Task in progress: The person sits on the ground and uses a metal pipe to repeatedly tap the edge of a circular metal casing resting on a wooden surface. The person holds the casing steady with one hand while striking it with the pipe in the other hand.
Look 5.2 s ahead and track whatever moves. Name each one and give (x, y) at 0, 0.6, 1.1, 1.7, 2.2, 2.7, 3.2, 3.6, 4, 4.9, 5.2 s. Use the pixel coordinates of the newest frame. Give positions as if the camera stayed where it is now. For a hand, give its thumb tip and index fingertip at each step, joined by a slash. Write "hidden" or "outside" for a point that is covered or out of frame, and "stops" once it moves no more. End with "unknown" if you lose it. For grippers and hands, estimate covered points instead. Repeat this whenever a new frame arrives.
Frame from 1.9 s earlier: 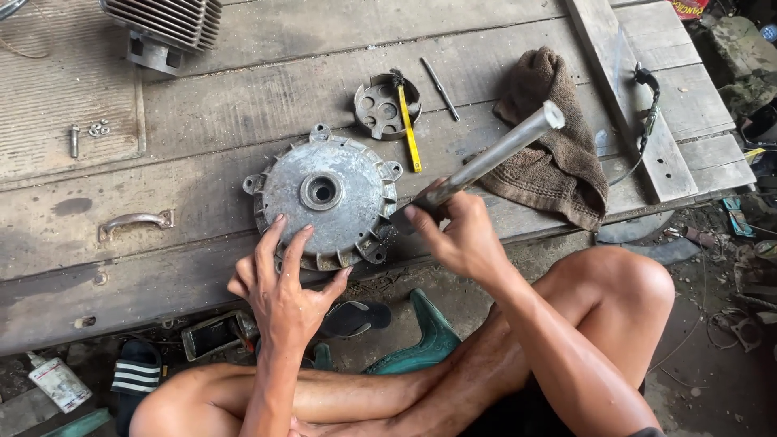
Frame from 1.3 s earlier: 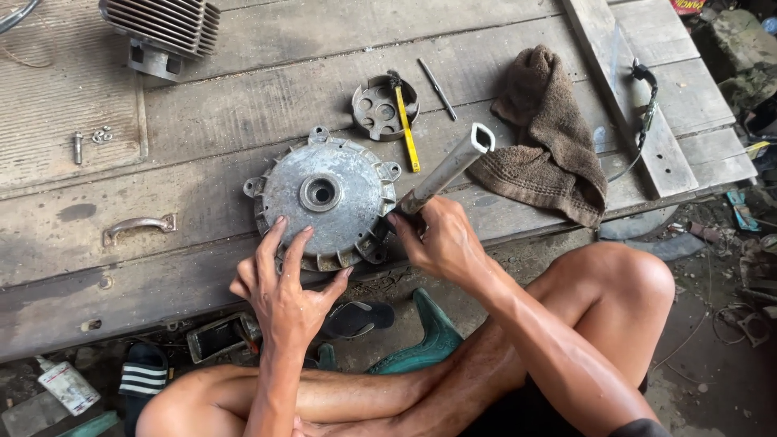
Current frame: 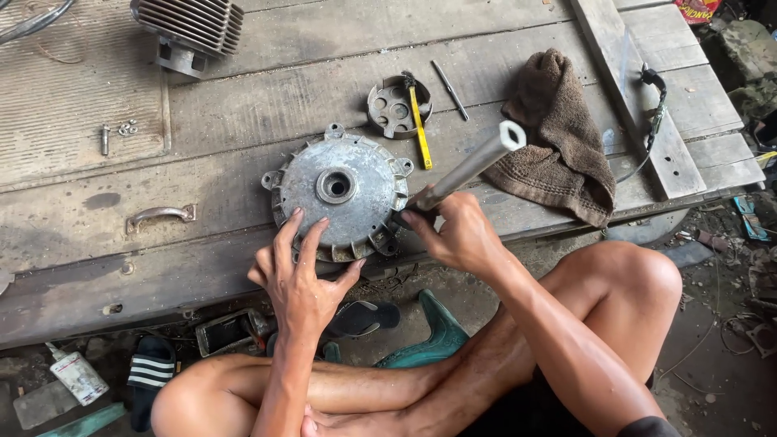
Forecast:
metal pipe with flat blade end: (459, 177) (398, 178) (393, 182) (401, 205) (402, 177) (399, 177) (410, 159) (411, 159) (403, 166) (403, 162) (404, 159)
right hand: (406, 214)/(411, 217) (394, 223)/(397, 224) (393, 222)/(407, 215) (392, 231)/(399, 225) (390, 230)/(406, 228) (399, 223)/(407, 220) (399, 217)/(412, 214) (399, 217)/(419, 222) (398, 219)/(415, 223) stops

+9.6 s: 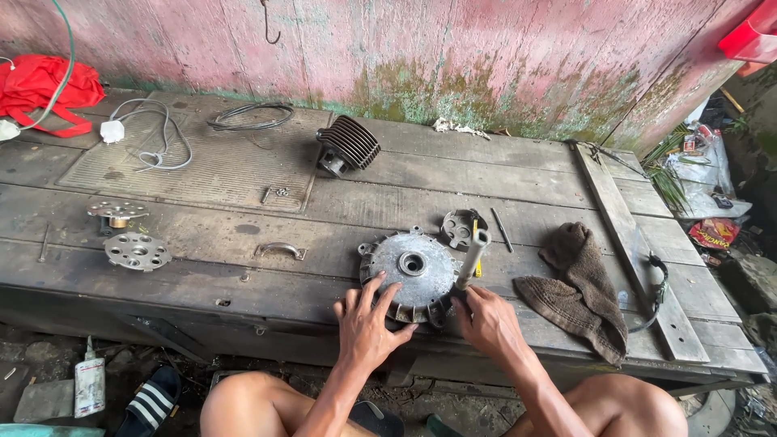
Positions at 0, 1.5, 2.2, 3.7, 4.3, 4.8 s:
metal pipe with flat blade end: (469, 263) (466, 272) (468, 273) (466, 278) (464, 280) (480, 264)

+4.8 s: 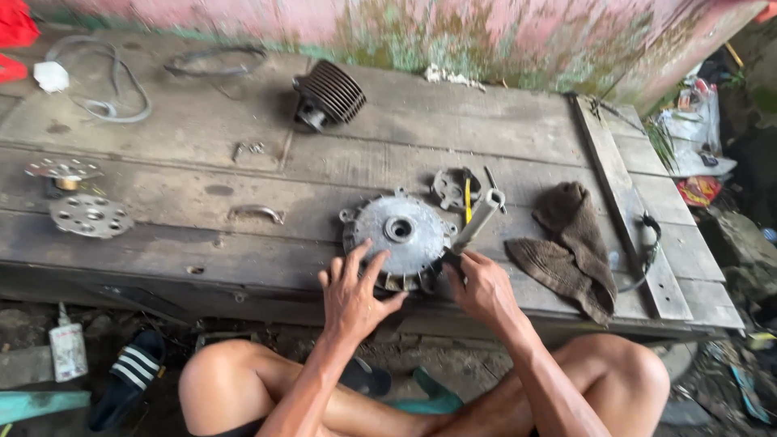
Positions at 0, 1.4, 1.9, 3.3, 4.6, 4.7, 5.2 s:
metal pipe with flat blade end: (472, 226) (498, 234) (506, 239) (469, 252) (480, 238) (475, 247) (565, 226)
left hand: (401, 295)/(386, 253) (388, 296)/(356, 262) (387, 295)/(356, 267) (393, 297)/(361, 272) stops
right hand: (445, 268)/(460, 278) (446, 255)/(458, 274) (445, 265)/(455, 283) (442, 275)/(450, 284) (446, 272)/(456, 278) (438, 279)/(448, 288) (484, 249)/(482, 262)

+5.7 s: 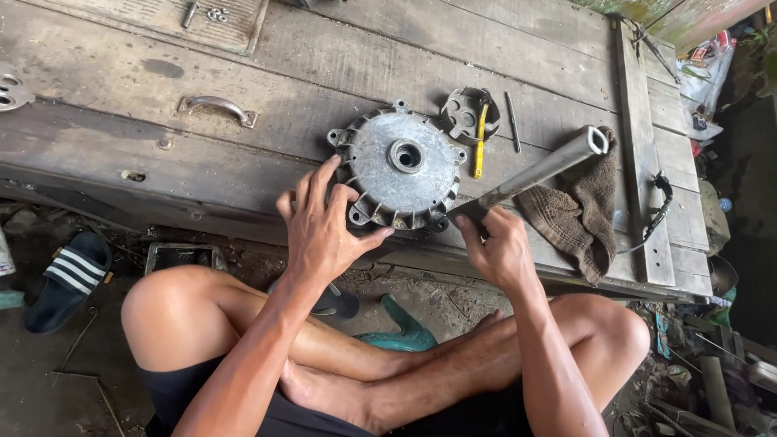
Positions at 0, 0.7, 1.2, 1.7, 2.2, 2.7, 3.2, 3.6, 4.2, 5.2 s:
metal pipe with flat blade end: (528, 178) (508, 185) (550, 174) (542, 167) (450, 293) (462, 295) (468, 291) (458, 302) (473, 286) (583, 242)
right hand: (457, 218)/(464, 233) (452, 220)/(460, 232) (476, 206)/(484, 225) (477, 205)/(474, 225) (465, 234)/(459, 232) (467, 237)/(459, 228) (467, 234)/(460, 224) (462, 246)/(457, 230) (471, 231)/(462, 220) (498, 232)/(502, 222)

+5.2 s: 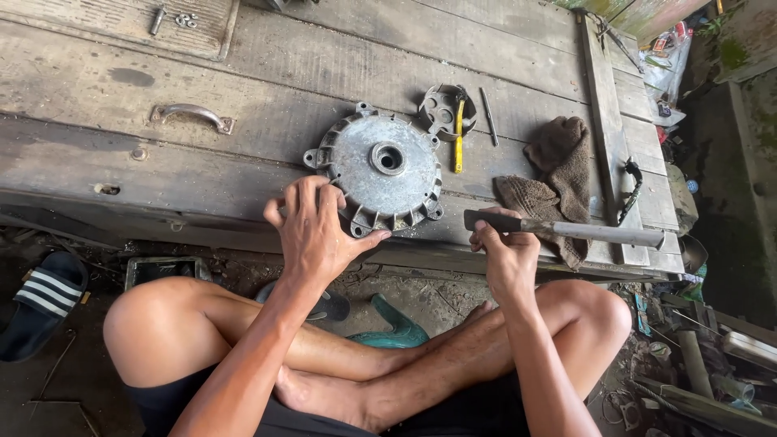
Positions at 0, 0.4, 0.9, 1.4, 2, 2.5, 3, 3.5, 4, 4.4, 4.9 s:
metal pipe with flat blade end: (561, 228) (518, 270) (475, 288) (477, 291) (477, 284) (481, 280) (481, 278) (478, 280) (475, 287) (468, 286) (468, 282)
right hand: (480, 224)/(483, 215) (455, 229)/(453, 221) (436, 236)/(442, 230) (440, 239)/(443, 240) (442, 229)/(449, 235) (446, 226)/(452, 236) (445, 223)/(453, 235) (444, 224)/(453, 235) (441, 233)/(445, 244) (441, 231)/(445, 243) (441, 224)/(447, 235)

